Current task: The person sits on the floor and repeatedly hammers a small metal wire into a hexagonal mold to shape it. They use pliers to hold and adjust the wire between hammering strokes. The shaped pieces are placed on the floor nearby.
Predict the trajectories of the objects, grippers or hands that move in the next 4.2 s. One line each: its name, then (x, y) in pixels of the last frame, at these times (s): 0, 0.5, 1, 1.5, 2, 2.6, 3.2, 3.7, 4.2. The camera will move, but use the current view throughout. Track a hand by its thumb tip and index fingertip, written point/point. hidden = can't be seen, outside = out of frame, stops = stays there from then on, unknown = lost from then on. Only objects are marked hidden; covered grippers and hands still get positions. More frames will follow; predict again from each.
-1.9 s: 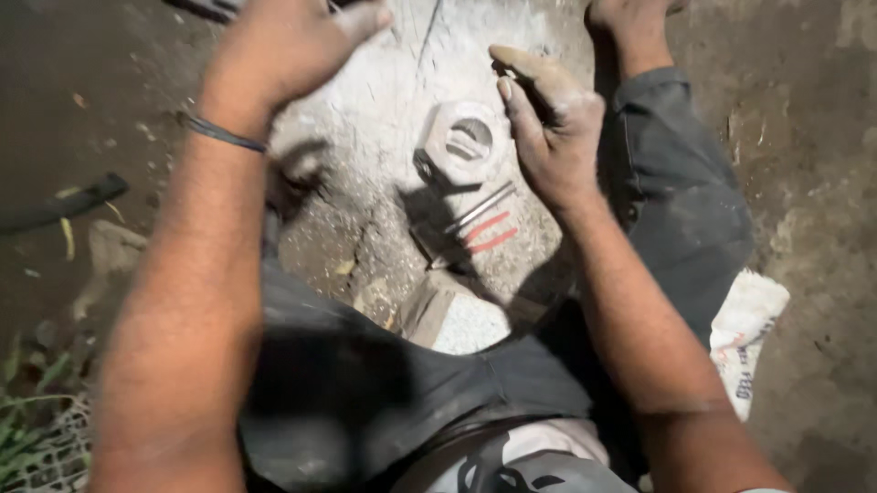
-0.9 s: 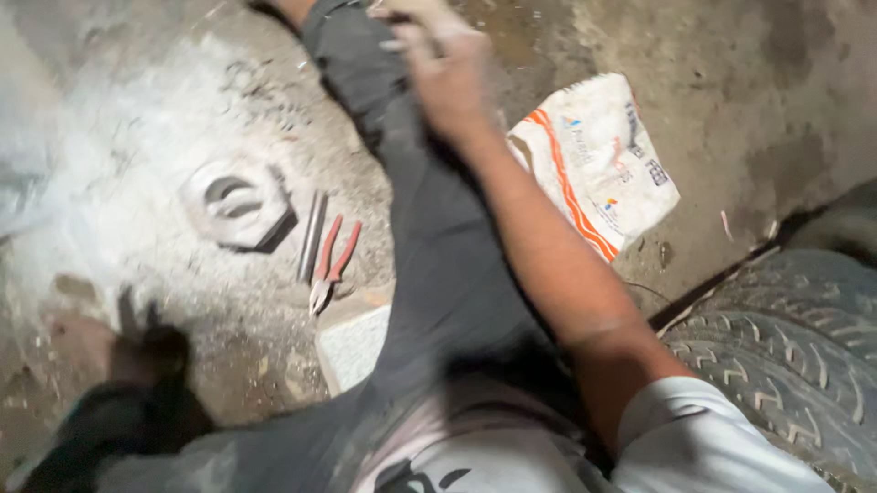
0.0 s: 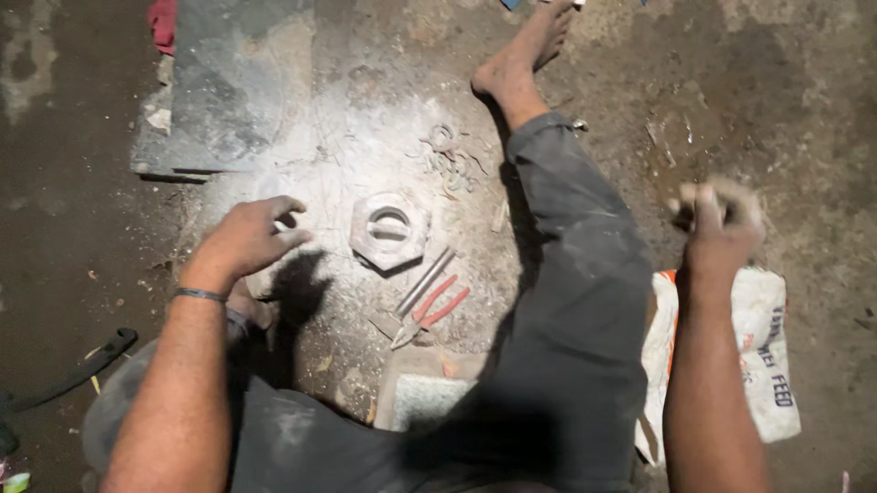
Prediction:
small metal-handled hammer: (417, 293) (417, 293) (417, 293) (417, 293) (417, 293) (432, 298) (430, 302) (427, 310) (425, 296)
small bent metal wire piece: hidden hidden (450, 142) (369, 191) (293, 160) (137, 124) (187, 129) (147, 132) (226, 147)
left hand: (307, 232)/(302, 201) (107, 130)/(170, 121) (205, 162)/(211, 158) (346, 206)/(352, 183) (292, 177)/(295, 167) (126, 135)/(148, 124) (187, 134)/(202, 131) (158, 147)/(148, 134) (233, 153)/(230, 152)
right hand: (710, 198)/(703, 192) (454, 139)/(459, 127) (448, 141)/(455, 138) (392, 186)/(396, 189) (403, 294)/(405, 286) (425, 300)/(415, 284) (415, 308)/(410, 297) (415, 319)/(419, 307) (405, 309)/(413, 287)

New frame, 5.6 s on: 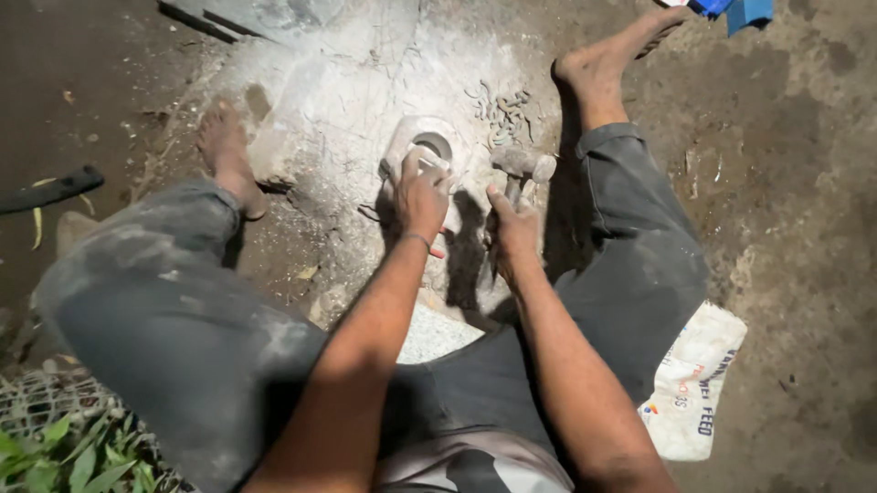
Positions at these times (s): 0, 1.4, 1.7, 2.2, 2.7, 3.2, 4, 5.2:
small metal-handled hammer: (513, 196) (477, 211) (525, 193) (519, 197) (493, 193) (490, 186) (484, 187) (454, 236)
small bent metal wire piece: (428, 166) hidden hidden hidden hidden hidden hidden (473, 184)
left hand: (448, 183)/(446, 179) (434, 197)/(445, 181) (443, 195)/(445, 175) (442, 200)/(444, 161) (446, 188)/(440, 178) (435, 181)/(434, 180) (438, 180)/(435, 178) (471, 183)/(471, 184)
right hand: (489, 192)/(496, 214) (466, 206)/(478, 217) (487, 187)/(494, 200) (487, 198)/(494, 201) (471, 201)/(479, 218) (471, 198)/(478, 218) (465, 197)/(470, 213) (472, 191)/(484, 192)

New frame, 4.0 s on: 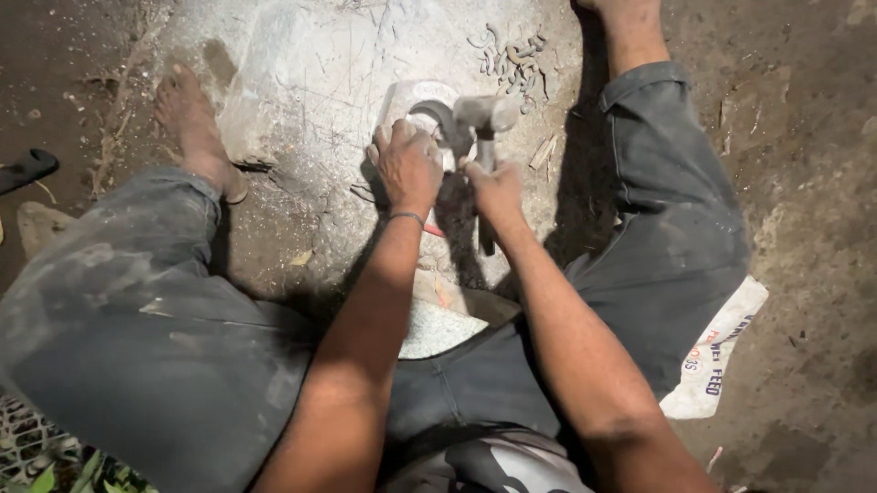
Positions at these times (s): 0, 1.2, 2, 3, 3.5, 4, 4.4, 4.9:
small metal-handled hammer: (486, 151) (450, 211) (461, 190) (483, 137) (478, 141) (462, 216) (475, 195) (488, 175)
small bent metal wire piece: hidden (470, 151) (434, 132) hidden hidden hidden (467, 145) hidden
left hand: (434, 146)/(431, 143) (469, 149)/(468, 150) (428, 136)/(425, 134) (418, 144)/(400, 91) (424, 140)/(404, 95) (422, 150)/(401, 97) (456, 162)/(457, 113) (372, 143)/(366, 106)
right hand: (465, 164)/(472, 181) (469, 159)/(483, 159) (448, 178)/(450, 185) (462, 140)/(465, 140) (459, 135)/(467, 164) (458, 178)/(471, 178) (469, 141)/(471, 137) (440, 152)/(451, 151)

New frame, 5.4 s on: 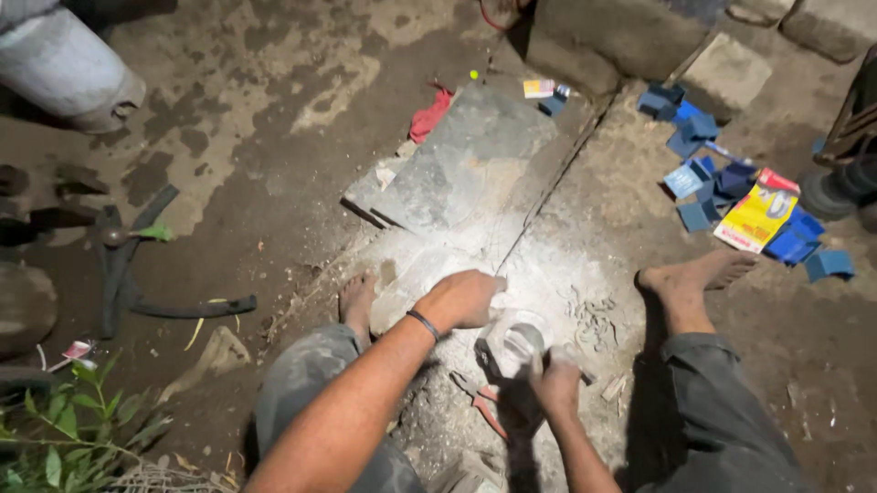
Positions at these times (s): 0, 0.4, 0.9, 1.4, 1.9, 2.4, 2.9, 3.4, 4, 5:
small metal-handled hammer: (559, 383) (555, 349) (550, 358) (557, 351) (539, 352) (544, 348) (546, 351) (558, 377) stops
red-handled pliers: (481, 401) (481, 401) (481, 401) (481, 401) (481, 401) (481, 401) (481, 401) (481, 401) (484, 410) (574, 349)
small bent metal wire piece: hidden hidden (518, 310) (516, 307) hidden hidden hidden (529, 274) (536, 261) (549, 283)
left hand: (488, 309)/(494, 293) (469, 292)/(480, 282) (505, 307)/(513, 299) (511, 305)/(514, 302) (504, 297)/(528, 265) (495, 281)/(496, 267) (497, 295)/(502, 286) (531, 282)/(530, 284) (543, 272)/(544, 273) (549, 287)/(540, 288)
right hand: (533, 353)/(543, 356) (527, 333)/(536, 337) (525, 318)/(531, 323) (528, 315)/(529, 314) (527, 321)/(530, 324) (521, 334)/(525, 333) (528, 317)/(533, 320) (509, 363)/(521, 359) (489, 426)/(495, 428) (574, 374)/(584, 357)

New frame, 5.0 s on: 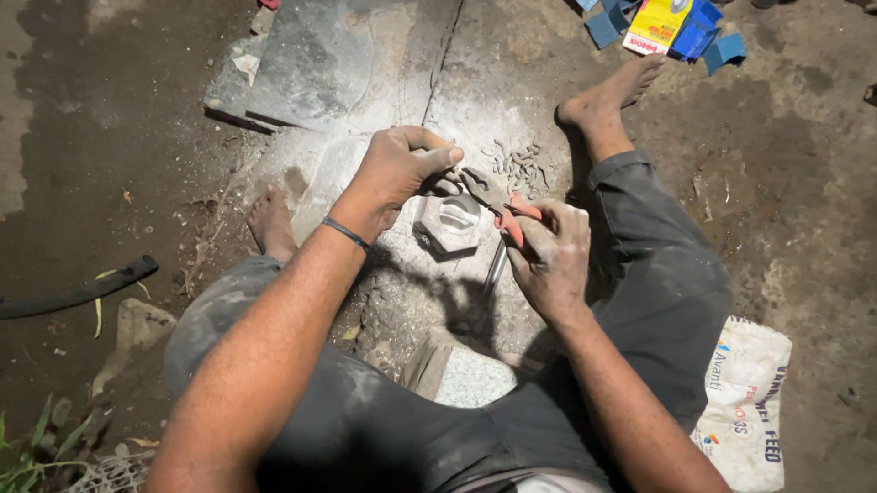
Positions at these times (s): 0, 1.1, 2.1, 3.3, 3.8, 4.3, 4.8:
red-handled pliers: (502, 212) (497, 196) (482, 222) (477, 219) (492, 232) (502, 174) (503, 191)
right hand: (508, 238)/(513, 217) (518, 218)/(515, 198) (471, 254)/(477, 241) (470, 246)/(480, 243) (478, 251)/(486, 244) (501, 209)/(514, 161) (488, 222)/(499, 187)

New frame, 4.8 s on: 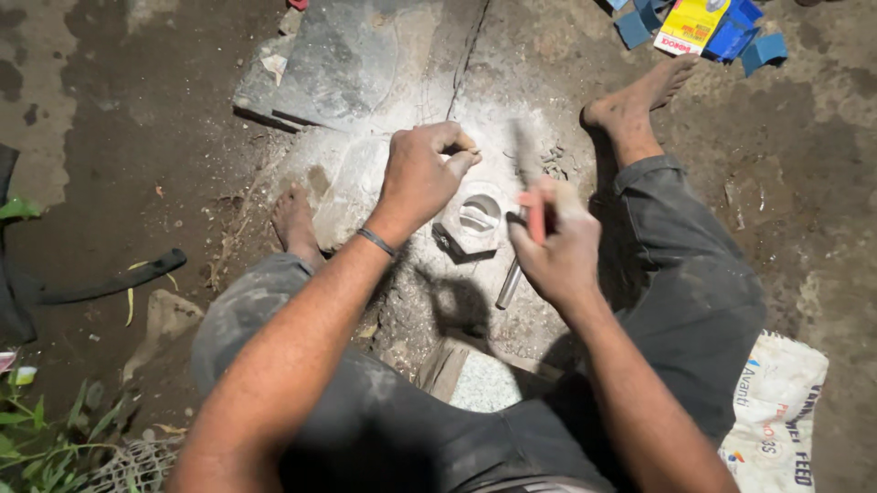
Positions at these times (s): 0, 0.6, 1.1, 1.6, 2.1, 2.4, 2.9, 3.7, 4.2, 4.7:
red-handled pliers: (530, 192) (499, 189) (534, 208) (535, 211) (534, 214) (530, 215) (535, 205) stops
small bent metal wire piece: (476, 151) (466, 138) (464, 141) (474, 150) (482, 160) (485, 162) (490, 165) (498, 168) (496, 171) (491, 171)
left hand: (467, 152)/(467, 147) (469, 152)/(466, 147) (465, 142)/(460, 152) (478, 157)/(472, 160) (485, 164)/(478, 169) (486, 169)/(485, 166) (485, 171)/(488, 169) (493, 175)/(493, 178) (495, 179)/(492, 180) (486, 180)/(487, 178)
right hand: (513, 223)/(526, 187) (514, 228)/(528, 200) (526, 238)/(551, 196) (519, 247)/(531, 245) (522, 243)/(532, 229) (522, 244)/(532, 224) (536, 245)/(545, 215) (540, 238)/(550, 213) (540, 225)/(549, 210) (549, 237)/(550, 202)

